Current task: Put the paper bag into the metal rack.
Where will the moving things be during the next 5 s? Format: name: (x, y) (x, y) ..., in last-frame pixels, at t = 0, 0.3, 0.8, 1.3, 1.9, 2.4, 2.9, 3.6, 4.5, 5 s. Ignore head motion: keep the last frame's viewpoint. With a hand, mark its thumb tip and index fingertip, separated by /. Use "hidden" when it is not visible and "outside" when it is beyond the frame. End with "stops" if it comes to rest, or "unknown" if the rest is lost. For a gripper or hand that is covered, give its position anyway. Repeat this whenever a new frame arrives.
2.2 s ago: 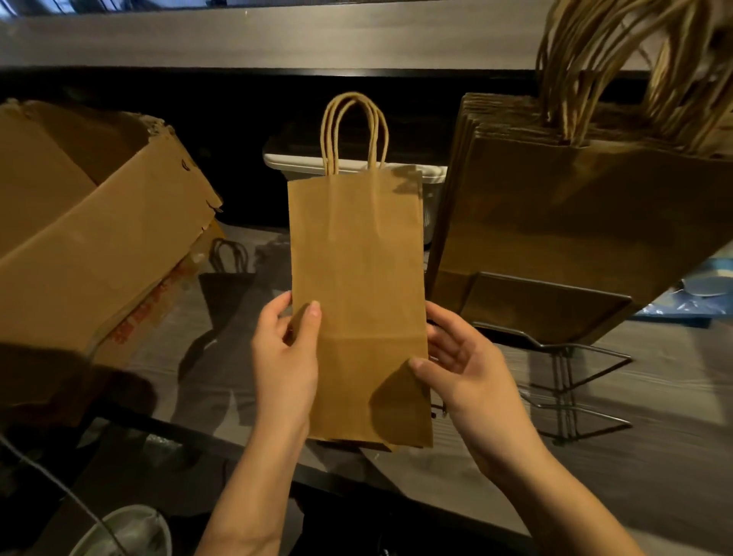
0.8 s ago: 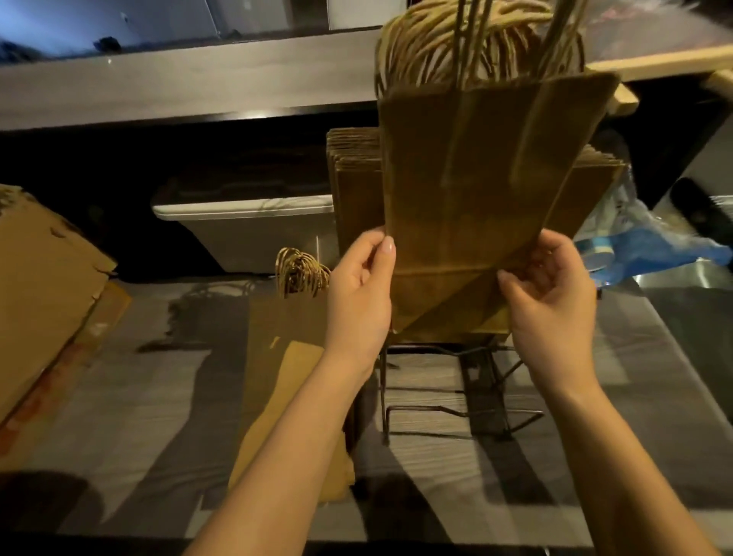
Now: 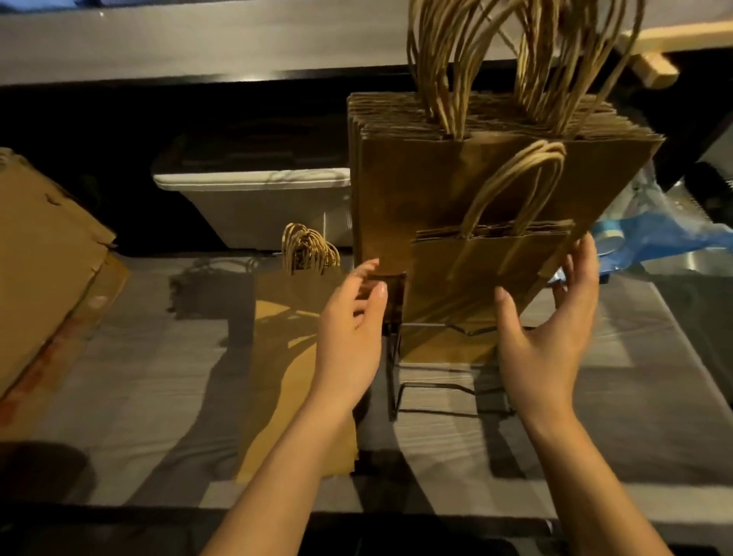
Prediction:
small brown paper bag: (292, 367) (292, 367) (292, 367) (286, 384) (295, 316) (479, 158) (468, 280) (456, 292) (466, 297) (466, 297)
left hand: (379, 284)/(380, 257) (318, 329)/(323, 307) (281, 362)/(239, 340) (277, 378)/(250, 358) (255, 334)/(256, 315) (387, 222)/(412, 217) (417, 278)/(416, 297) (424, 276)/(416, 279) (331, 328)/(317, 294) (270, 379)/(240, 362)
right hand: (495, 290)/(580, 239) (433, 339)/(511, 266) (305, 433)/(339, 352) (306, 422)/(336, 359) (378, 372)/(373, 298) (510, 271)/(563, 201) (518, 302)/(545, 264) (490, 305)/(538, 252) (353, 373)/(364, 303) (294, 459)/(318, 373)

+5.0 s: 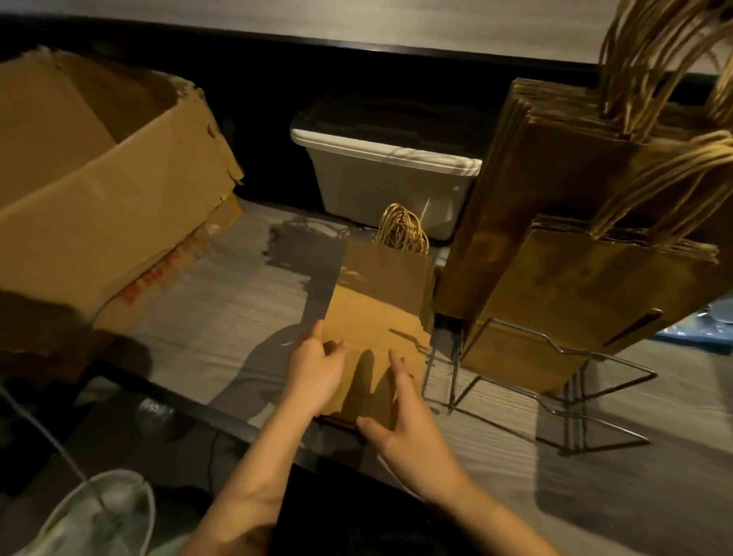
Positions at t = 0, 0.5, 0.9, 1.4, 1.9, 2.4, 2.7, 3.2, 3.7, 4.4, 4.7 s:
small brown paper bags: (373, 327) (370, 331) (371, 292) (400, 261) (583, 158) (726, 176) (638, 302) (663, 282) (597, 314) (583, 321) (583, 321)
left hand: (343, 335)/(318, 313) (321, 322)/(321, 320) (316, 289)/(322, 283) (349, 272)/(347, 276) (443, 206)/(479, 220) (591, 185)/(596, 104) (578, 266)/(548, 205) (604, 258)/(559, 204) (496, 279)/(490, 241) (337, 330)/(316, 311) (333, 336)/(311, 321)
right hand: (351, 411)/(389, 343) (376, 393)/(398, 323) (416, 363)/(426, 303) (448, 341)/(469, 298) (582, 288)/(632, 251) (682, 286)/outside (615, 340)/(677, 300) (670, 294)/outside (627, 327)/outside (378, 379)/(399, 324) (370, 402)/(400, 348)

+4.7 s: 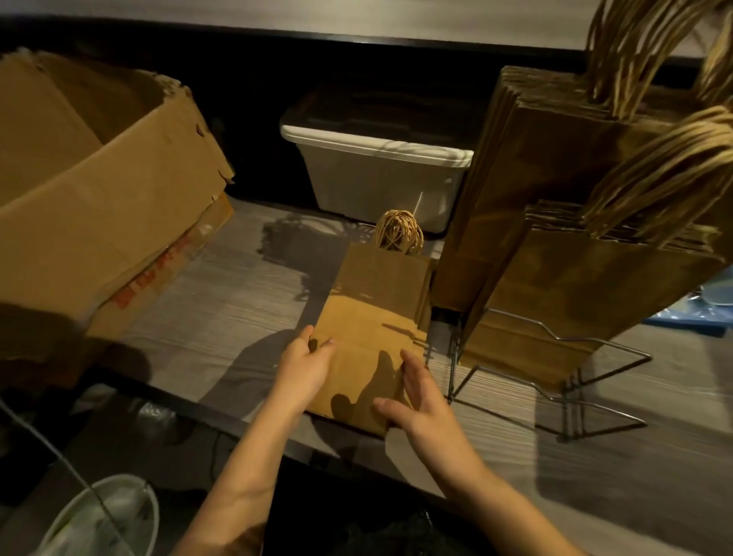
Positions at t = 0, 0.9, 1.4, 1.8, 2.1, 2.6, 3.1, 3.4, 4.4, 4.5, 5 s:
small brown paper bag: (369, 332) (356, 317) (422, 228) (615, 138) (680, 167) (591, 303) stops
small brown paper bags with 9.9 sticker: hidden hidden hidden (379, 327) (379, 327) (379, 327) (379, 327) (379, 327) (349, 328) (355, 319) (458, 224)
left hand: (330, 332)/(308, 318) (308, 313)/(301, 308) (349, 247)/(355, 235) (507, 145)/(494, 142) (559, 151)/(579, 191) (527, 246)/(528, 245) (449, 277)/(462, 273) (353, 318)/(346, 304) (297, 312)/(294, 321) (304, 304)/(304, 316) (393, 250)/(398, 221)
right hand: (369, 396)/(397, 342) (379, 384)/(397, 330) (470, 331)/(506, 267) (592, 292)/(680, 240) (637, 288)/outside (616, 315)/(676, 289) (498, 322)/(528, 305) (380, 382)/(389, 344) (378, 383)/(401, 334) (379, 374)/(397, 326) (498, 316)/(518, 268)

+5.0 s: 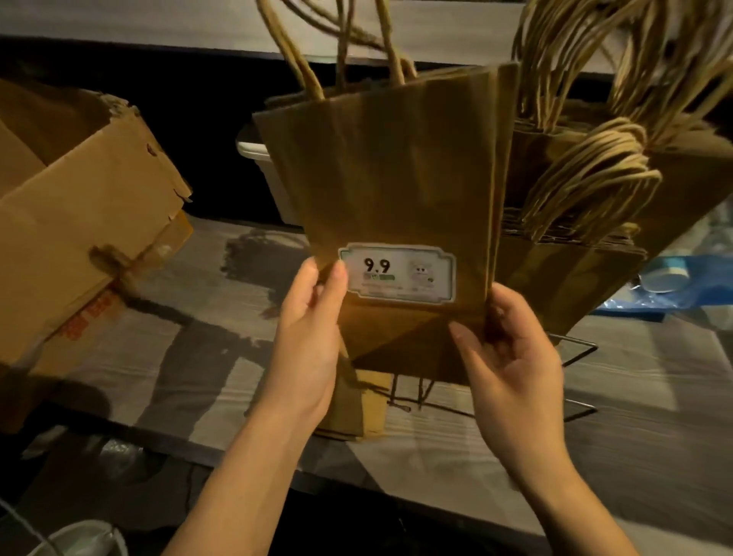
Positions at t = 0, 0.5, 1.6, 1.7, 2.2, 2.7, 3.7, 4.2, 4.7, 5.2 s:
small brown paper bags with 9.9 sticker: (401, 235) (617, 176) (529, 313) (517, 316) (517, 316) (517, 316) (517, 316) hidden hidden hidden
small brown paper bag: hidden (342, 338) (342, 338) (342, 338) (342, 338) (342, 338) (333, 297) (451, 189) (565, 219) (525, 302)
left hand: (347, 262)/(349, 233) (530, 162)/(550, 170) (508, 291)/(480, 235) (489, 288)/(458, 234) (333, 327)/(321, 297) (310, 353)/(282, 335) (280, 291)/(284, 289) (367, 233)/(377, 215) (491, 249)/(475, 194) (476, 274)/(462, 238)
right hand: (450, 319)/(463, 273) (595, 281)/(664, 225) (550, 297)/(659, 258) (544, 300)/(673, 274) (377, 362)/(416, 288) (346, 421)/(379, 358) (375, 355)/(372, 318) (520, 277)/(527, 248) (609, 281)/(636, 248) (565, 300)/(631, 255)

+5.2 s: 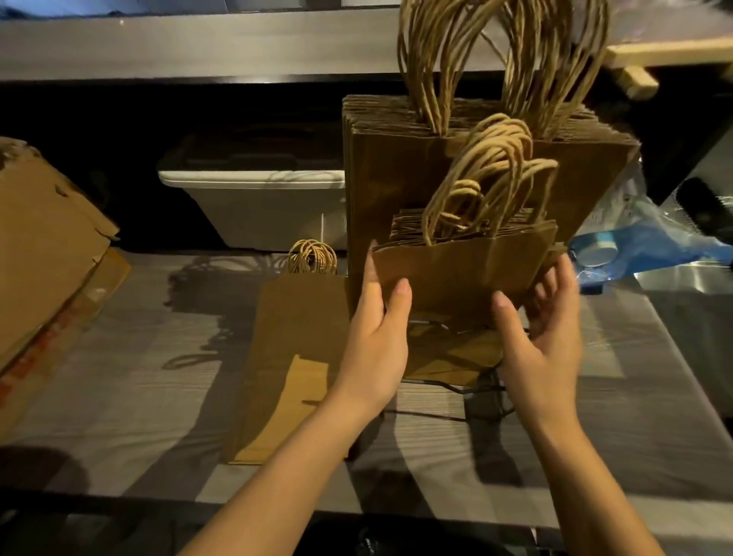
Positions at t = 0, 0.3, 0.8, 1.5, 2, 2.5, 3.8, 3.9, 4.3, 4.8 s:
small brown paper bag: (458, 300) (465, 314) (454, 317) (454, 317) (454, 317) (454, 317) hidden hidden hidden hidden
small brown paper bag: (291, 365) (291, 365) (291, 365) (291, 365) (279, 363) (254, 322) (462, 314) (462, 316) (467, 319) (455, 320)
left hand: (406, 280)/(392, 245) (417, 267)/(387, 220) (343, 320)/(344, 302) (271, 382)/(235, 362) (254, 375)/(218, 361) (221, 341)/(238, 341) (400, 265)/(398, 219) (407, 265)/(399, 214) (430, 275)/(404, 213) (341, 318)/(320, 281)
right hand: (494, 294)/(548, 242) (486, 299)/(557, 243) (438, 339)/(443, 300) (295, 480)/(301, 396) (297, 450)/(304, 381) (314, 391)/(303, 346) (487, 308)/(560, 250) (478, 309)/(545, 247) (476, 315)/(556, 259) (341, 382)/(375, 296)

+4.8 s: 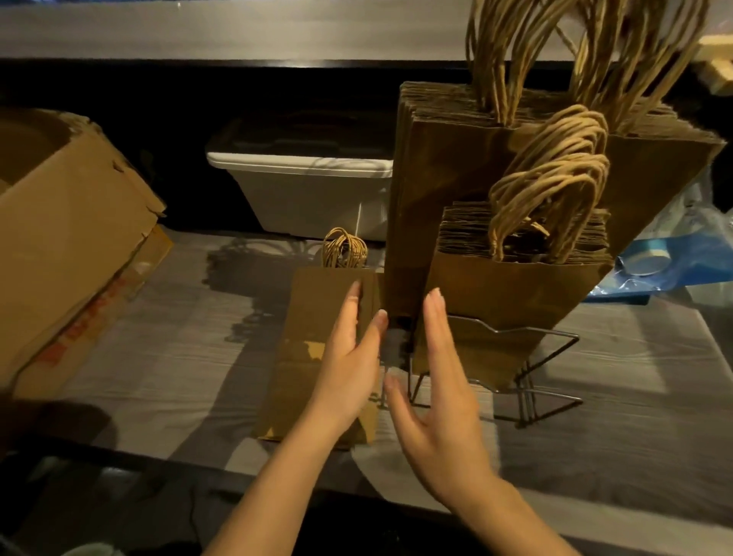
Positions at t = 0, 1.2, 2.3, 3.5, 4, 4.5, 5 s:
small brown paper bags: (315, 350) (324, 342) (314, 340) (530, 179) (521, 316) (508, 333) (509, 337)
left hand: (380, 307)/(360, 269) (296, 363)/(281, 360) (283, 371)/(275, 364) (426, 242)/(427, 205) (463, 326)/(448, 266) (457, 307)/(419, 252) (343, 329)/(317, 302)
right hand: (379, 370)/(422, 287) (316, 417)/(339, 353) (323, 380)/(341, 329) (539, 273)/(627, 203) (537, 323)/(603, 290) (533, 313)/(644, 274) (354, 379)/(377, 298)

